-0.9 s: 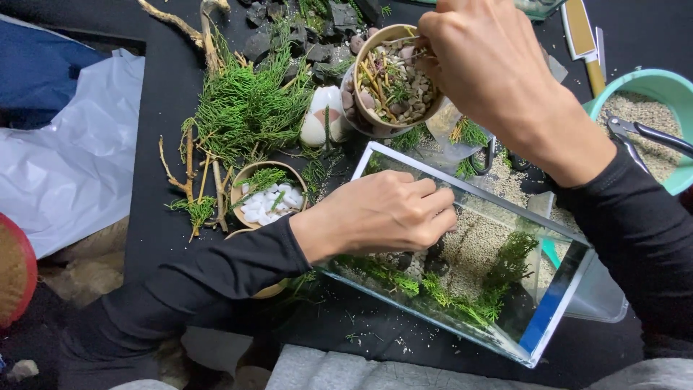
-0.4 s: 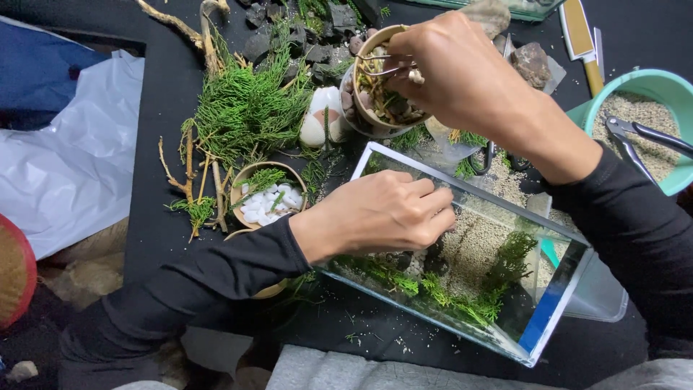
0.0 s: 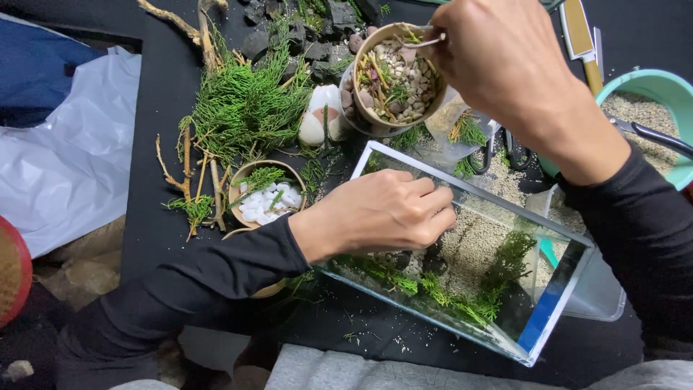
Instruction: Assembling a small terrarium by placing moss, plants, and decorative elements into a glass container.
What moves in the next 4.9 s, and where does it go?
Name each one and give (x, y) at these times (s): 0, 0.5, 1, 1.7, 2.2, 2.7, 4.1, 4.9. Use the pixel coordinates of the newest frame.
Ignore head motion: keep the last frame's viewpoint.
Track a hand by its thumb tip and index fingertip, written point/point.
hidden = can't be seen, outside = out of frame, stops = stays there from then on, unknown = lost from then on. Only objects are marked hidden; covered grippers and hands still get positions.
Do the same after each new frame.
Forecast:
metal tweezers: (427, 41) (401, 54) (417, 52) (537, 103) hidden hidden (543, 197) (512, 210)
left hand: (430, 199)/(419, 216) (431, 203)/(420, 214) (430, 201)/(422, 210) (432, 200)/(426, 203) (444, 211)/(432, 200) (442, 199)/(417, 199) (456, 203)/(424, 189) (448, 185)/(425, 185)
right hand: (439, 41)/(457, 64) (418, 55)/(417, 58) (415, 63)/(436, 69) (507, 118)/(529, 111) (472, 131)/(474, 134) (463, 137)/(477, 128) (486, 197)/(494, 178) (515, 221)/(498, 181)

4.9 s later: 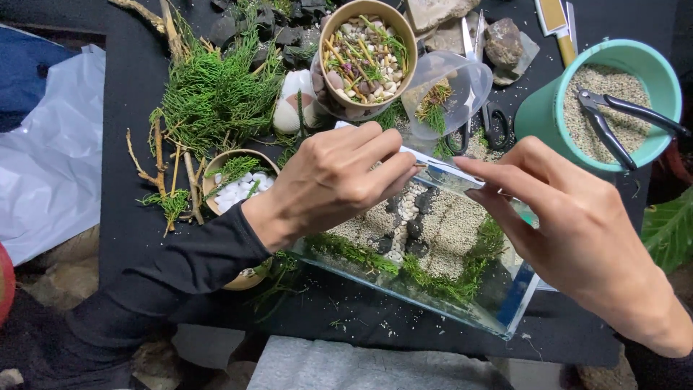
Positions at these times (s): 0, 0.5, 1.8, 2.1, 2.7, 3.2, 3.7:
left hand: (413, 161)/(391, 163) (417, 176)/(390, 161) (350, 193)/(349, 198) (354, 194)/(350, 200) (356, 197)/(350, 198) (353, 198)/(346, 199) (354, 204)/(335, 212)
right hand: (481, 194)/(461, 154) (472, 193)/(454, 166) (424, 205)/(413, 203) (424, 204)/(412, 203) (425, 205)/(413, 208) (425, 207)/(416, 208) (458, 236)/(444, 198)

